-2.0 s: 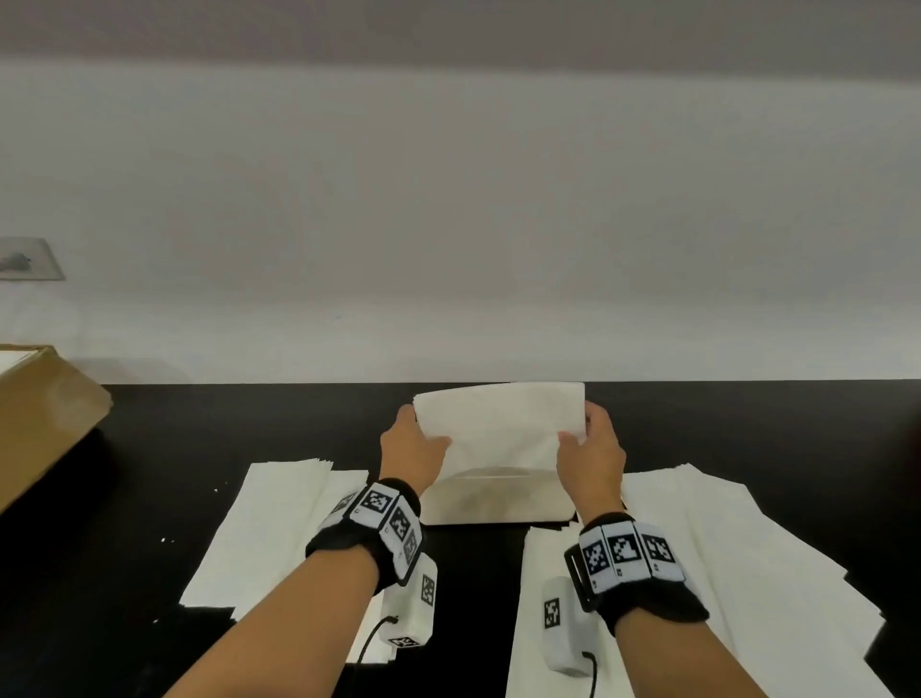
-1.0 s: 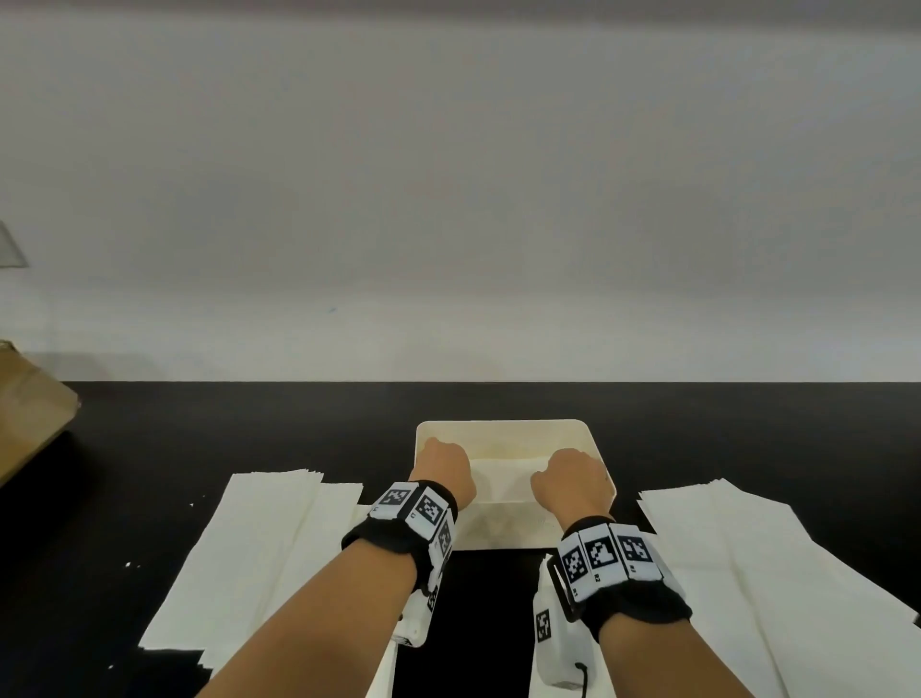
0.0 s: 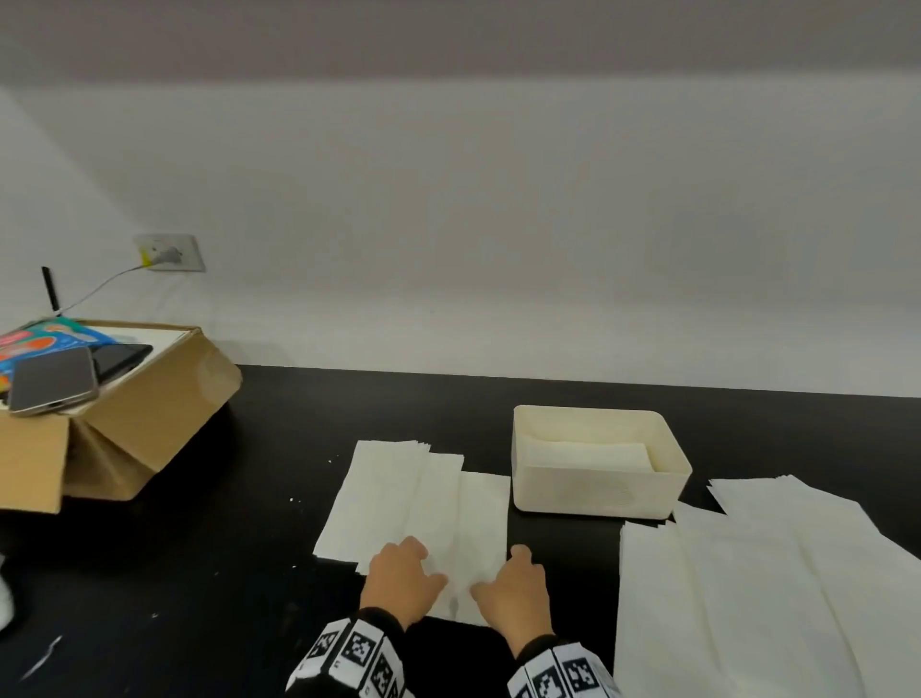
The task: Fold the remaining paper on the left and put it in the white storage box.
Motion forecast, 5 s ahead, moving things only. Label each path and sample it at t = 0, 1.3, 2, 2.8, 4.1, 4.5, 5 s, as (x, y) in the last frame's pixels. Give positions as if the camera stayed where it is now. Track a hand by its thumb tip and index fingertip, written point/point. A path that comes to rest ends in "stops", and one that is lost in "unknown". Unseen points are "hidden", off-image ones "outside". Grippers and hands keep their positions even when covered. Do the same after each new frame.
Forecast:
white paper stack: (478, 544) (602, 622) (606, 642) (583, 607) (597, 621) (591, 604) (580, 552)
left hand: (443, 566)/(422, 543) (530, 595)/(530, 561) (531, 609)/(521, 569) (587, 582)/(568, 535) (545, 612)/(539, 570) (540, 603)/(523, 562) (532, 565)/(517, 532)
right hand: (479, 585)/(505, 556) (646, 635)/(646, 610) (655, 656)/(656, 626) (659, 621)/(666, 625) (658, 647)/(659, 613) (649, 632)/(654, 608) (651, 578)/(650, 552)

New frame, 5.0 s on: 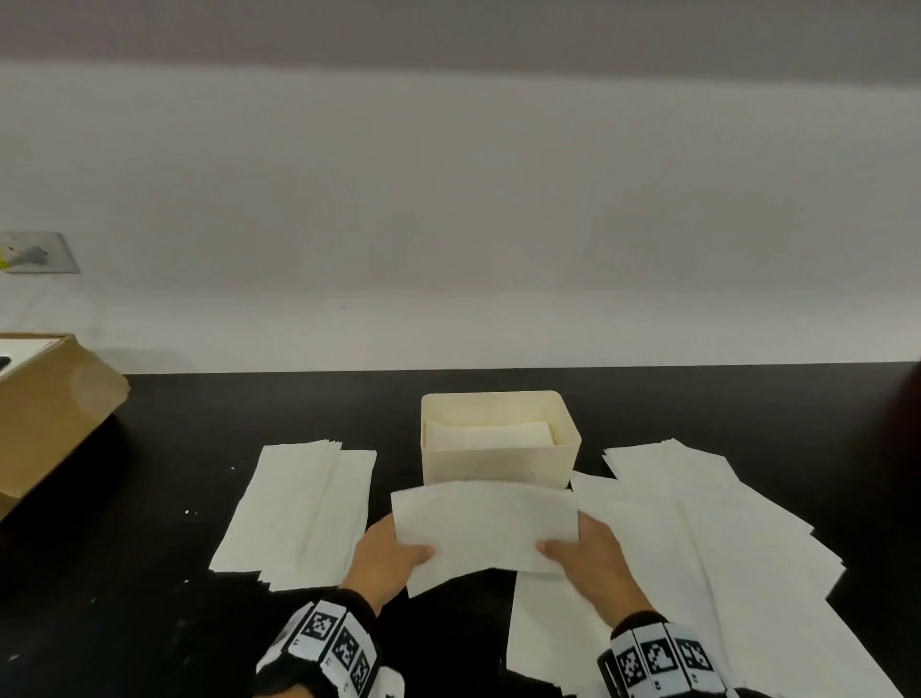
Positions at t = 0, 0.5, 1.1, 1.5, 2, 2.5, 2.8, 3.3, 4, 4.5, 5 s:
white paper stack: (484, 528) (494, 403) (491, 434) stops
white paper stack: (276, 507) (276, 507) (276, 507) (276, 507) (276, 507) (289, 499) (288, 500) (293, 510) (460, 531) (473, 541) (474, 552)
left hand: (433, 545)/(421, 516) (435, 411)/(421, 387) (446, 425)/(441, 432) (453, 433)/(445, 439) (398, 429)/(385, 429) (271, 523)/(223, 518) (281, 545)/(253, 540) (278, 527)/(215, 486) (407, 530)/(401, 505) (423, 533)/(417, 508) (431, 554)/(416, 520)
right hand: (540, 542)/(542, 519) (549, 407)/(559, 372) (529, 429)/(525, 439) (522, 434)/(528, 443) (438, 405)/(431, 397) (307, 537)/(328, 513) (282, 534)/(309, 530) (332, 491)/(331, 486) (510, 537)/(511, 514) (519, 543)/(522, 518) (513, 568)/(524, 538)

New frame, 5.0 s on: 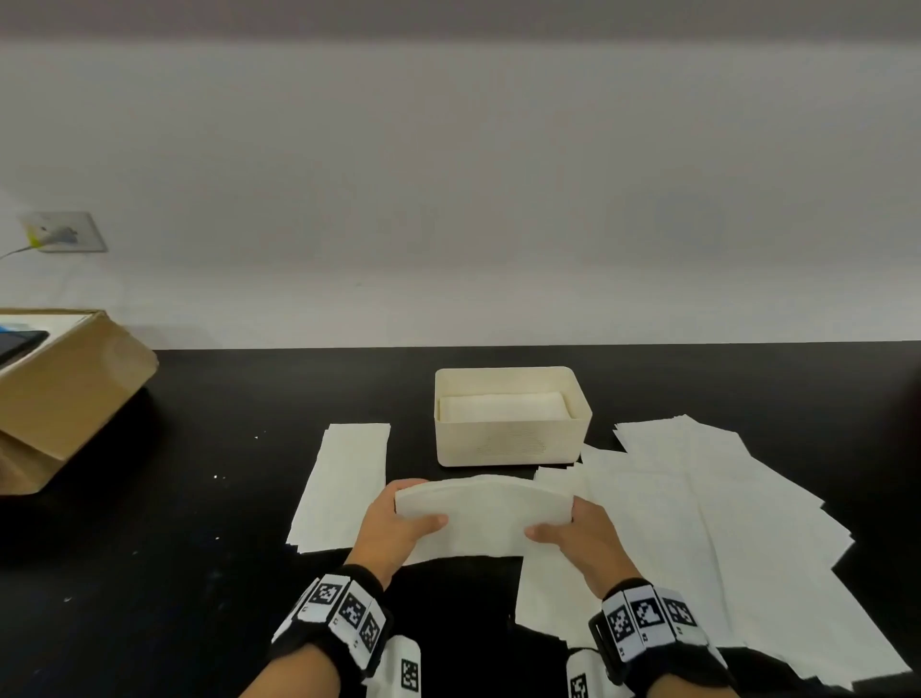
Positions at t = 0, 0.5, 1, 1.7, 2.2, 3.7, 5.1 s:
white paper stack: (485, 517) (495, 467) (514, 379) (508, 407) stops
white paper stack: (341, 484) (341, 484) (341, 484) (341, 484) (341, 484) (359, 472) (447, 451)
left hand: (444, 517)/(430, 485) (443, 470)/(432, 444) (467, 385)/(430, 344) (465, 409)/(464, 414) (479, 406)/(459, 410) (357, 468)/(324, 453) (407, 467)/(402, 450)
right hand: (522, 532)/(534, 505) (544, 474)/(550, 454) (571, 383)/(585, 344) (547, 405)/(549, 410) (538, 392)/(538, 397) (404, 456)/(400, 447) (490, 449)/(491, 439)

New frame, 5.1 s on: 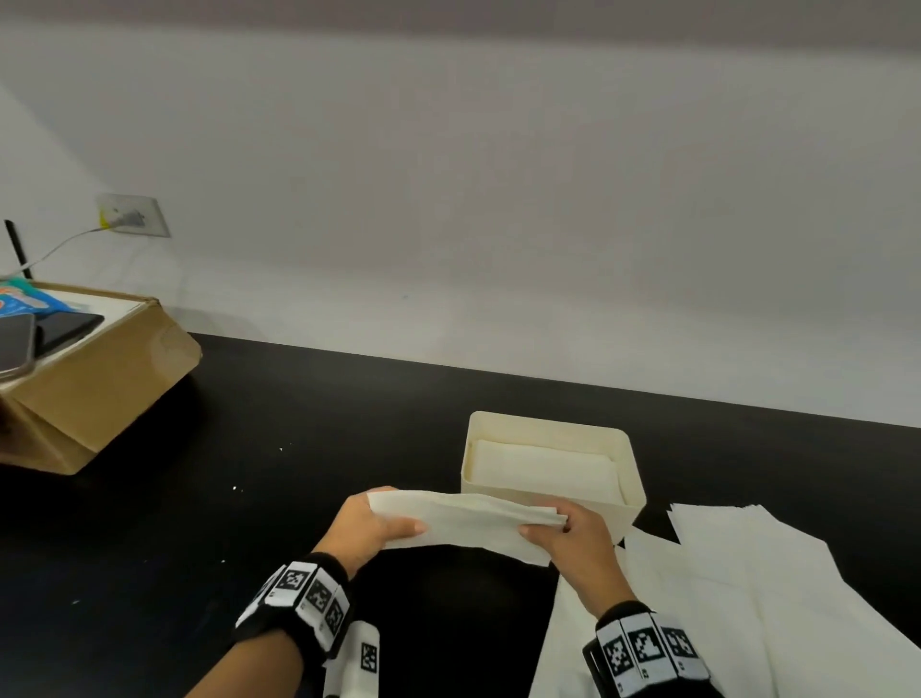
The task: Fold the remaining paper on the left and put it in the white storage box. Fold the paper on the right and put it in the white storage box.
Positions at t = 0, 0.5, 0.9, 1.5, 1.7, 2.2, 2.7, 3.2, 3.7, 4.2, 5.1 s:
white paper stack: (469, 522) (491, 542) (532, 457) (548, 465) stops
white paper stack: (571, 633) (571, 633) (571, 633) (571, 633) (571, 633) (571, 633) (571, 633) (571, 633) (615, 661) (617, 663) (604, 650)
left hand: (423, 530)/(421, 507) (451, 562)/(442, 523) (484, 452)/(473, 428) (487, 445)/(488, 422) (490, 453)/(491, 447) (507, 444)/(511, 435) (553, 496)/(556, 478) (608, 656)/(549, 589) (602, 667)/(557, 616) (600, 663)/(561, 618) (565, 630)/(570, 624)
right hand: (518, 527)/(521, 518) (526, 577)/(542, 543) (586, 449)/(592, 436) (602, 461)/(603, 433) (600, 467)/(602, 440) (593, 460)/(602, 424) (642, 494)/(637, 475) (678, 649)/(685, 619) (667, 665)/(716, 621) (677, 665)/(699, 616) (642, 635)/(656, 568)

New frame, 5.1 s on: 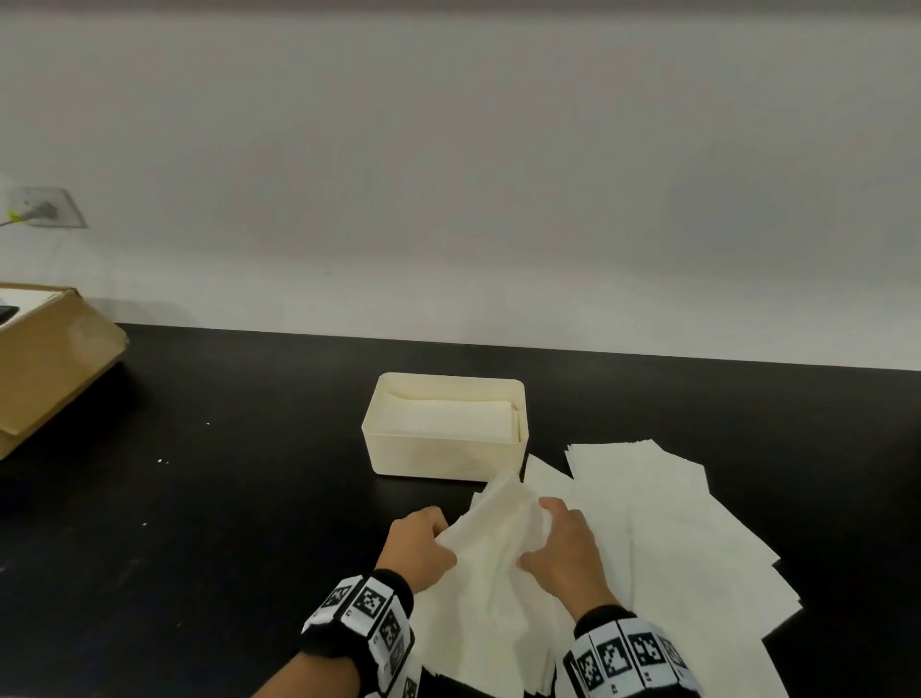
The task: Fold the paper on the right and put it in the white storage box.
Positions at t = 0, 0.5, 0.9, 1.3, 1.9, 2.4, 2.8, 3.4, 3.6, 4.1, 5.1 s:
white paper stack: (492, 568) (460, 518) (452, 497) (462, 518) (464, 518) (459, 522) (454, 521) (459, 534) (458, 530) (460, 422) (448, 424)
left hand: (448, 550)/(446, 542) (427, 496)/(438, 498) (409, 474)/(418, 474) (395, 503)/(405, 488) (402, 505)/(398, 471) (391, 517)/(392, 491) (399, 522)/(382, 476) (396, 543)/(396, 510) (398, 550)/(399, 518) (397, 413)/(385, 393) (394, 409)/(395, 409)
right hand: (518, 550)/(538, 494) (490, 515)/(489, 499) (478, 486)/(475, 476) (512, 497)/(500, 492) (501, 515)/(504, 503) (490, 533)/(496, 517) (476, 543)/(489, 514) (485, 547)/(497, 523) (480, 558)/(499, 533) (514, 426)/(524, 400) (493, 419)/(494, 420)

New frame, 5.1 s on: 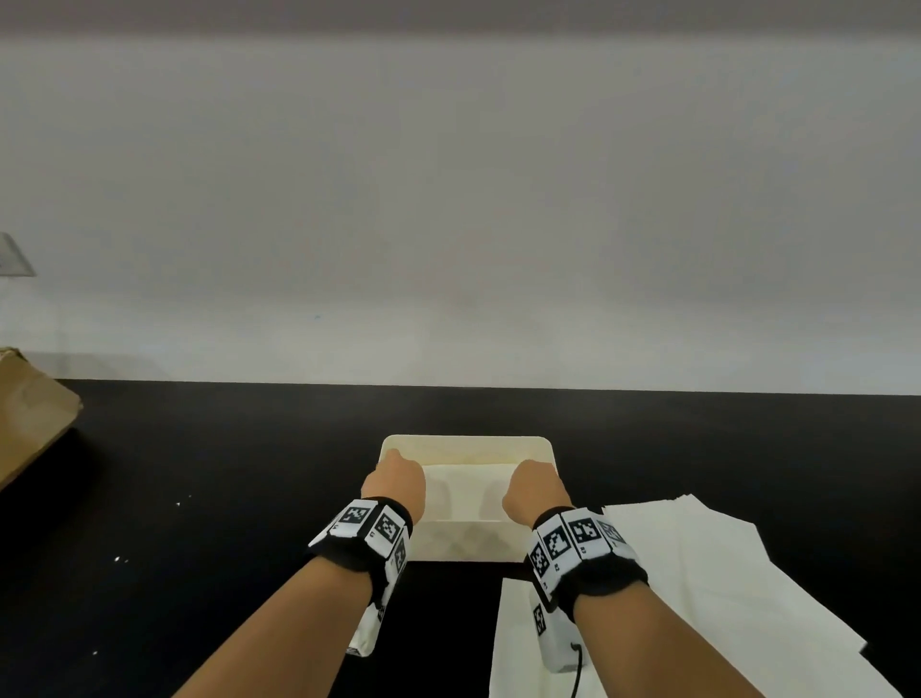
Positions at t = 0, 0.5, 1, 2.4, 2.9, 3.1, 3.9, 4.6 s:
white paper stack: hidden outside outside outside outside outside (568, 656) (551, 655)
loose white paper sheets: (521, 648) (521, 648) (521, 648) outside outside outside outside outside
left hand: (403, 482)/(403, 479) (508, 559)/(499, 544) (594, 672)/(546, 632) outside outside (511, 671)/outside (521, 683)/(543, 653) (482, 657)/(478, 617)
right hand: (520, 488)/(519, 486) (634, 582)/(633, 563) outside/(680, 685) (628, 694)/(673, 647) (600, 672)/(609, 660) (585, 673)/(587, 656) (607, 674)/(603, 628) (628, 695)/(628, 657)

